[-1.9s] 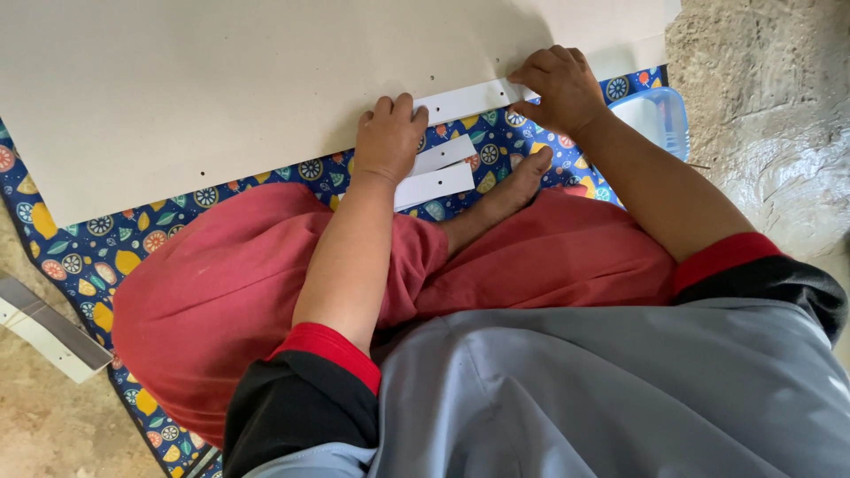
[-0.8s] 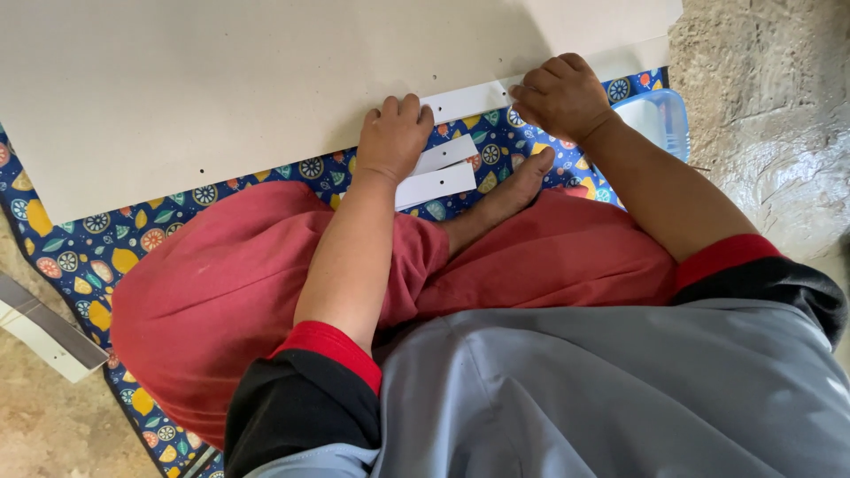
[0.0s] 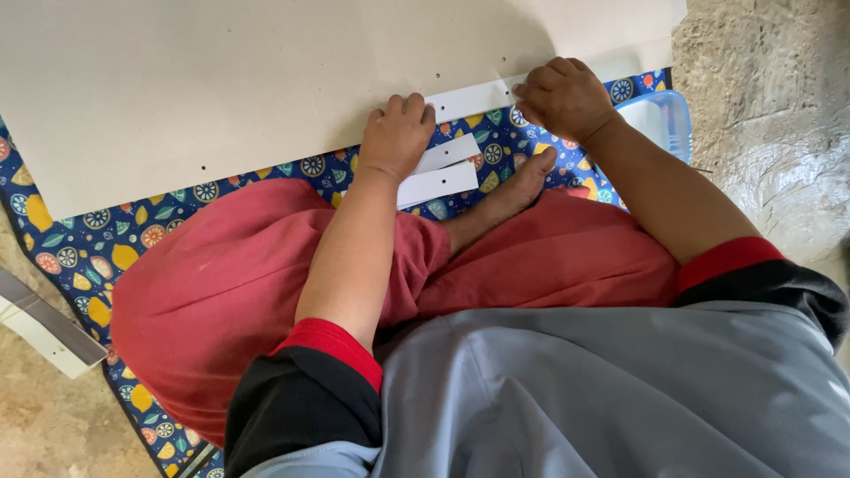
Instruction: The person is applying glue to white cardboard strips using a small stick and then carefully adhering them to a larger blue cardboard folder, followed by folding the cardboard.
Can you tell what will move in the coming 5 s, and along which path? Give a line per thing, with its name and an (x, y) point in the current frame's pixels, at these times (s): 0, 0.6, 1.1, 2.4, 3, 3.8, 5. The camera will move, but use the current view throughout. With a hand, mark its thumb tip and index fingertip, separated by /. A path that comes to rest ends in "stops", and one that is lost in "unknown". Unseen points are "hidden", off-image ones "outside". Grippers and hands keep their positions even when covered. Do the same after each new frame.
large beige cardboard sheet: (328, 70) (328, 70) (328, 70) (307, 44) (306, 42) stops
left hand: (414, 125)/(420, 109) (414, 126)/(422, 109) (414, 127)/(421, 112) (427, 103)/(432, 119) (432, 100)/(422, 109) (427, 99)/(417, 114) (425, 95)/(415, 112)
right hand: (523, 99)/(518, 84) (524, 99)/(519, 84) (522, 98)/(519, 84) (549, 66)/(542, 103) (548, 62)/(543, 82) (536, 66)/(534, 80) (536, 63)/(531, 76)

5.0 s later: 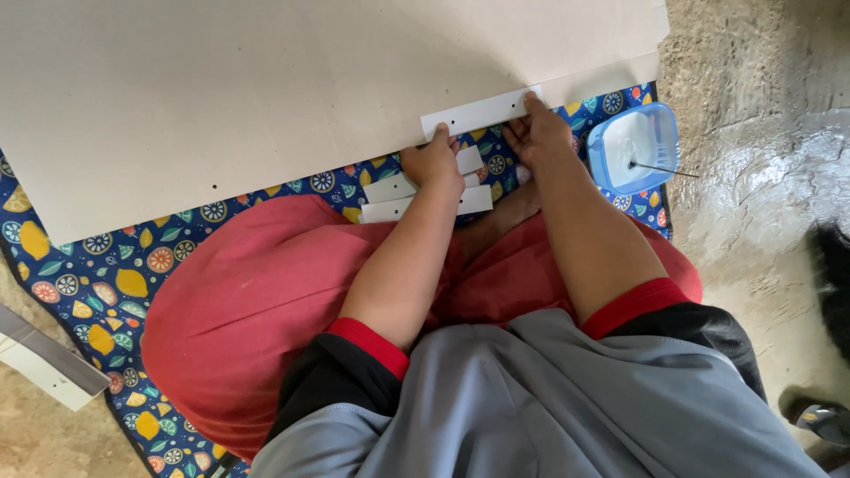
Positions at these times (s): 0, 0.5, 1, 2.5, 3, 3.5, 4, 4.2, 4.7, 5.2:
white cardboard strip with two holes: (481, 113) (481, 110) (483, 111) (484, 120) (487, 118) (502, 115) (537, 79) (524, 69) (568, 67) (568, 67)
large beige cardboard sheet: (327, 77) (328, 75) (324, 72) (318, 71) (316, 69) (330, 64) (361, 48) (330, 40) (381, 47) (381, 47)
white cardboard strip with two holes: (401, 185) (401, 185) (401, 185) (401, 185) (401, 185) (401, 185) (401, 185) (401, 185) (440, 151) (435, 155)
thin dark glue stick: (664, 170) (664, 170) (664, 170) (664, 170) (664, 170) (664, 170) (664, 170) (664, 170) (664, 170) (643, 140)
left hand: (438, 123)/(426, 137) (437, 121)/(429, 136) (439, 122)/(429, 136) (443, 126)/(439, 131) (444, 129)/(436, 135) (435, 125)/(433, 130) (386, 130)/(405, 135) (366, 135)/(376, 137) (433, 203)/(433, 174) (423, 192)/(429, 161)
right hand: (532, 93)/(527, 103) (539, 85)/(532, 102) (538, 90)/(522, 106) (510, 101)/(506, 114) (520, 95)/(505, 112) (477, 109)/(485, 120) (528, 77)/(525, 90) (504, 74)/(502, 91) (636, 143)/(646, 119) (612, 134)/(618, 117)

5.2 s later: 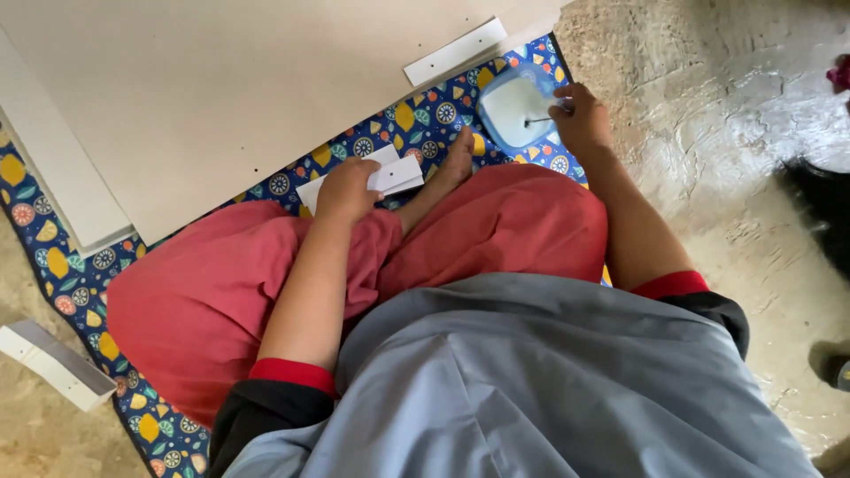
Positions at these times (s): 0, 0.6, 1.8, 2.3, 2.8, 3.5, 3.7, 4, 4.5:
white cardboard strip with two holes: (376, 161) (387, 155) (404, 141) (414, 163) (303, 120) (373, 140) (381, 141) (390, 140) (394, 138)
white cardboard strip with two holes: hidden (393, 155) (408, 134) (417, 157) (414, 147) (345, 214) stops
thin dark glue stick: (545, 119) (524, 114) (538, 152) (538, 152) (538, 152) (539, 121) (530, 117) (519, 123) (520, 134)
left hand: (375, 199)/(376, 167) (371, 166)/(378, 157) (406, 167)/(397, 163) (421, 174)/(416, 132) (298, 122)/(284, 98) (377, 146)/(374, 131) (383, 145)/(378, 131) (391, 150)/(386, 142) (395, 150)/(390, 141)
right hand: (555, 113)/(558, 96) (530, 112)/(530, 103) (418, 143)/(416, 98) (437, 145)/(422, 90) (469, 115)/(464, 87) (561, 132)/(572, 117) (542, 117)/(545, 99) (541, 113)/(538, 106) (549, 112)/(550, 116)

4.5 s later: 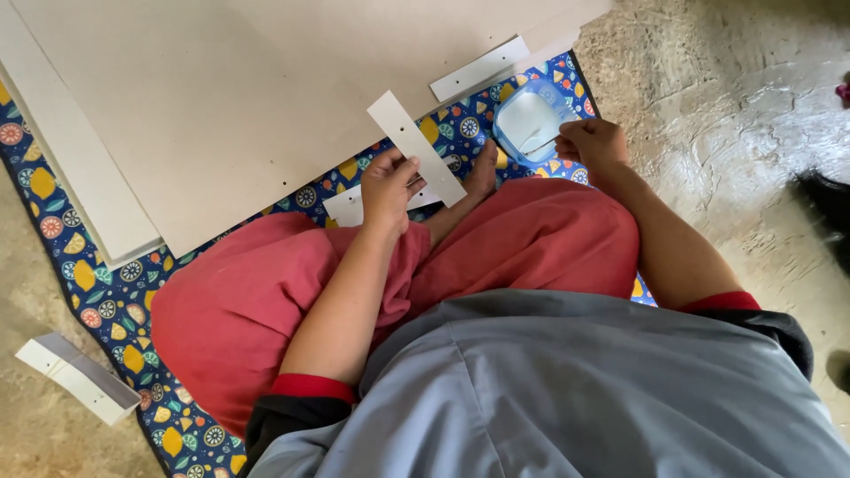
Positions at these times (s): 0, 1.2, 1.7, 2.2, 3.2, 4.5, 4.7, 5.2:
white cardboard strip with two holes: (417, 149) (440, 140) (446, 137) (441, 135) (454, 146) (430, 145) (440, 150) (440, 150)
thin dark glue stick: (546, 143) (397, 198) (405, 261) (415, 265) (411, 252) (458, 222) (443, 222) (475, 200)
left hand: (416, 161)/(412, 153) (432, 158)/(429, 132) (433, 160)/(433, 133) (430, 159)/(429, 131) (435, 160)/(441, 134) (407, 145)/(419, 140) (416, 149)/(428, 146) (418, 151)/(430, 147)
right hand: (564, 128)/(565, 132) (476, 144)/(475, 138) (487, 179)/(480, 180) (490, 186)/(487, 191) (486, 185)/(476, 185) (504, 192)/(497, 194) (490, 191)/(478, 193) (514, 183)/(505, 181)

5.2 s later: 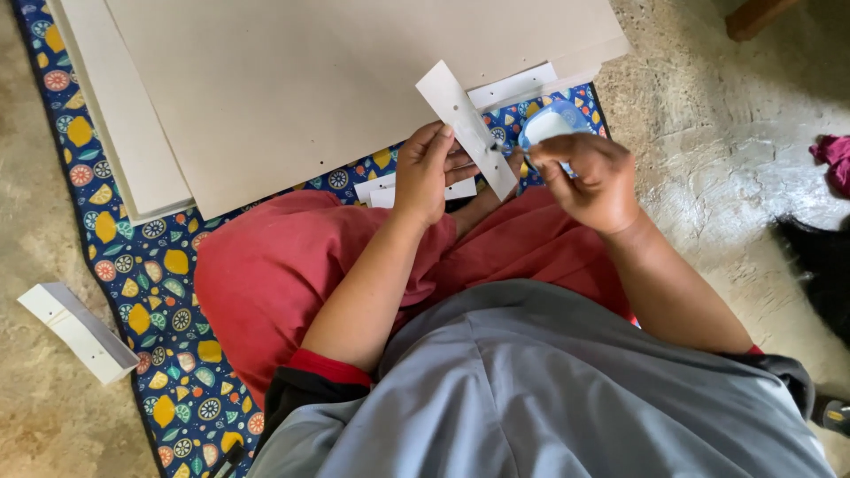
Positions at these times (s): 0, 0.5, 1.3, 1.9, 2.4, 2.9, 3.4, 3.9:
white cardboard strip with two holes: (466, 130) (457, 129) (446, 135) (440, 118) (399, 89) (338, 82) (316, 132) (340, 126)
thin dark glue stick: (514, 149) (535, 131) hidden hidden (588, 139) stops
left hand: (446, 129)/(456, 127) (428, 125)/(437, 125) (436, 144)/(440, 138) (423, 161)/(386, 96) (417, 148)/(369, 126) (383, 112)/(341, 117) (170, 159)/(123, 135) (264, 212)/(237, 193)
right hand: (538, 154)/(530, 151) (574, 127)/(567, 137) (529, 100)/(535, 82) (491, 113)/(485, 70) (423, 163)/(429, 138) (396, 166)/(394, 152) (374, 108)/(366, 104) (389, 108)/(383, 103)

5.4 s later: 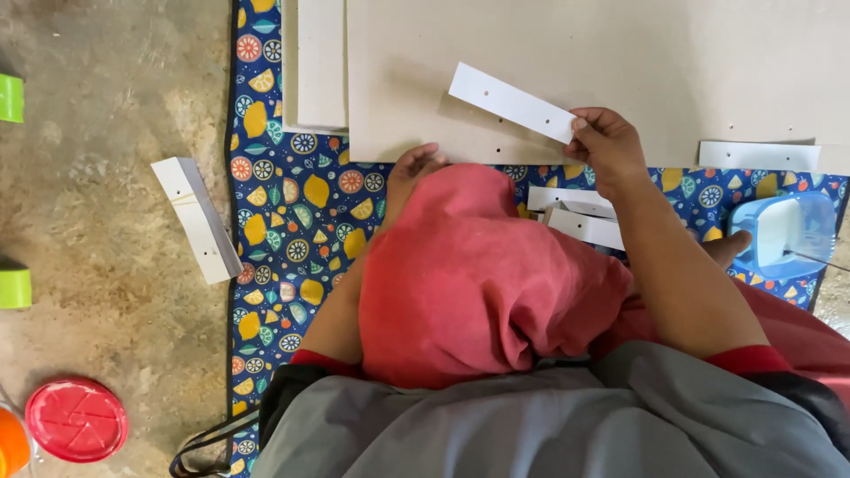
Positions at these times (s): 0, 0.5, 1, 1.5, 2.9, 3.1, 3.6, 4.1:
large beige cardboard sheet: (618, 69) (613, 65) (606, 69) (602, 67) (589, 71) stops
white cardboard strip with two holes: (515, 104) (510, 105) (468, 98) (460, 102) (462, 145) stops
left hand: (442, 159)/(437, 147) (433, 137)/(432, 146) (442, 150)/(426, 141) (447, 153)/(437, 144) (408, 145)/(394, 145) stops
right hand: (580, 123)/(573, 117) (576, 119)/(571, 115) (538, 107)/(531, 103) (527, 113)/(522, 108) (525, 135)/(518, 129) stops

